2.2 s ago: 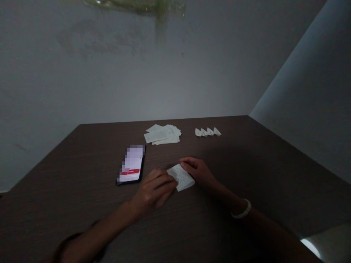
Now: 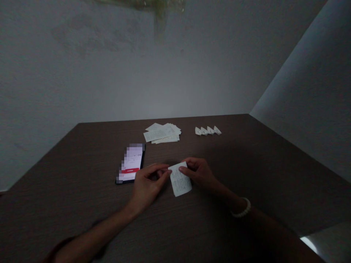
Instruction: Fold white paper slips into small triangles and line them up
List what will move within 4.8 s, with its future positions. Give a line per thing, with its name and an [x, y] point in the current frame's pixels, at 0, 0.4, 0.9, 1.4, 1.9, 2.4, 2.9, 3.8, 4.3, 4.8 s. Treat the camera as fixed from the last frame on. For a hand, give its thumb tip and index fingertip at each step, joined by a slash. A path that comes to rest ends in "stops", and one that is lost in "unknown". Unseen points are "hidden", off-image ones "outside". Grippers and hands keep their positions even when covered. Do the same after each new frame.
left hand: [170, 172]/[169, 168] [170, 171]/[170, 169] [171, 172]/[169, 167] [170, 172]/[169, 168] [170, 171]/[169, 169] [170, 170]/[169, 169] [169, 169]/[168, 169] [171, 170]/[170, 173] [170, 169]/[169, 172] [173, 172]/[173, 178]
right hand: [179, 170]/[179, 169] [179, 169]/[179, 168] [179, 169]/[179, 168] [180, 169]/[179, 169] [180, 169]/[179, 170] [183, 164]/[183, 173] stops

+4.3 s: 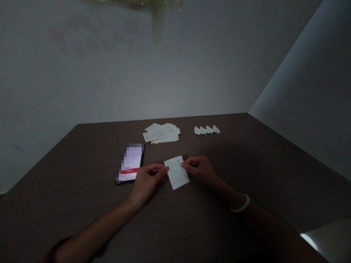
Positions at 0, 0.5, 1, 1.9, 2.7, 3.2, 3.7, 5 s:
white paper slip with writing: [177, 172] [177, 172] [176, 170] [174, 168] [172, 177] stops
left hand: [170, 168]/[169, 171] [173, 171]/[172, 178] [173, 170]/[172, 176] [171, 170]/[170, 177] [166, 175]/[163, 180] [168, 177]/[171, 176] [167, 179]/[170, 177] [164, 187]/[170, 173]
right hand: [181, 165]/[181, 168] [182, 164]/[181, 169] [181, 166]/[181, 171] [180, 167]/[180, 172] [181, 170]/[179, 170] [178, 170]/[180, 169] [179, 175]/[178, 167] [184, 185]/[176, 172]

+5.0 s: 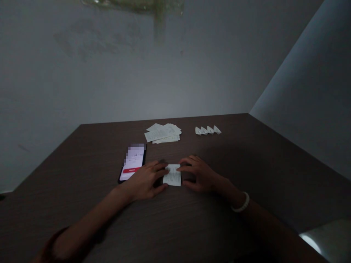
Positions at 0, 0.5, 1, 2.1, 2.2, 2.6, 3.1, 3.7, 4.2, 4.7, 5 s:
white paper slip with writing: [172, 175] [176, 174] [177, 179] [175, 170] [174, 169] [174, 169] [176, 175] [178, 169] [178, 176] [178, 173] [177, 173]
left hand: [166, 186]/[171, 173] [170, 169]/[171, 172] [171, 168]/[173, 174] [170, 170]/[172, 173] [171, 170]/[172, 170] [172, 169]/[170, 171] [168, 171]/[171, 170] [172, 172]/[172, 172] [173, 172]/[172, 175] [167, 182]/[174, 178] [168, 181]/[174, 177]
right hand: [185, 184]/[177, 172] [182, 168]/[184, 173] [182, 167]/[183, 173] [183, 169]/[183, 167] [182, 169]/[183, 167] [181, 173]/[181, 170] [184, 169]/[179, 168] [180, 168]/[180, 169] [179, 171]/[178, 172] [181, 166]/[180, 167] [181, 166]/[182, 164]

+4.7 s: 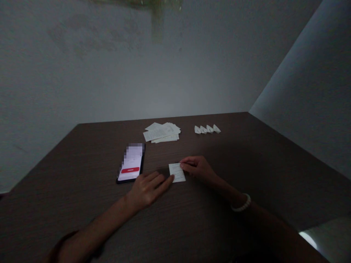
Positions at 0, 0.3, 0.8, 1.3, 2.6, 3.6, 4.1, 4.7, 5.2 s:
white paper slip with writing: [177, 172] [176, 172] [176, 178] [176, 179] [173, 183] [173, 182] [173, 182] [175, 184] [174, 185]
left hand: [165, 182]/[172, 178] [167, 181]/[173, 177] [172, 172]/[169, 171] [173, 173]/[172, 176] [171, 175]/[168, 178] [170, 181]/[170, 176] [170, 186]/[170, 174] [172, 185]/[177, 175] [173, 183]/[177, 174]
right hand: [180, 165]/[179, 167] [180, 166]/[181, 164] [180, 170]/[180, 167] [179, 172]/[179, 173] [177, 176]/[179, 177] [179, 192]/[177, 176] [178, 193]/[175, 174] [179, 179]/[177, 173] [179, 180]/[179, 176]

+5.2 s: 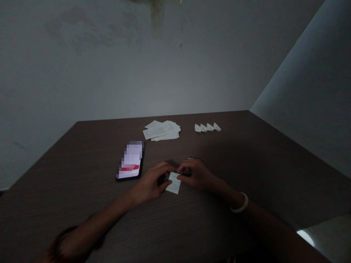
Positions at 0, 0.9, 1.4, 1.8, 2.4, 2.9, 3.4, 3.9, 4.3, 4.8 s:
white paper slip with writing: [174, 183] [175, 178] [179, 175] [178, 178] stops
left hand: [172, 182]/[177, 173] [168, 185]/[175, 184] [168, 188]/[175, 187] [168, 188]/[178, 187] [167, 187]/[176, 184] [169, 187]/[175, 184] [174, 176]/[175, 178] [177, 174]/[177, 177] stops
right hand: [178, 179]/[179, 174] [178, 175]/[176, 170] [188, 179]/[181, 175] [183, 178]/[180, 174] [182, 184]/[178, 172] [182, 185]/[178, 171] [180, 185]/[178, 172] [180, 186]/[179, 172] [181, 185]/[179, 172] [184, 181]/[182, 175]

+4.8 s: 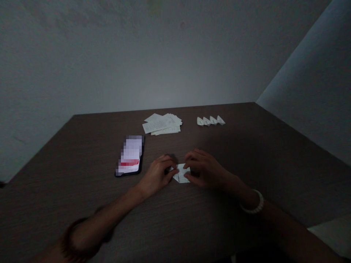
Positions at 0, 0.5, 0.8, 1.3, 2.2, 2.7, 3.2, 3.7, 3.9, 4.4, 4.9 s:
left hand: [179, 171]/[178, 171] [176, 171]/[179, 170] [175, 171]/[175, 172] [169, 180]/[174, 182] [170, 182]/[174, 184] [176, 172]/[178, 174] [177, 170]/[176, 172] [176, 170]/[176, 170] [177, 169]/[178, 171] [175, 171]/[178, 174] [174, 171]/[178, 174]
right hand: [186, 176]/[184, 170] [188, 187]/[183, 185] [186, 185]/[184, 185] [185, 179]/[183, 177] [185, 179]/[183, 173] [186, 179]/[181, 163] [186, 179]/[181, 163] [187, 178]/[182, 165] [186, 178]/[182, 167] [190, 183]/[180, 184] [191, 185]/[181, 187]

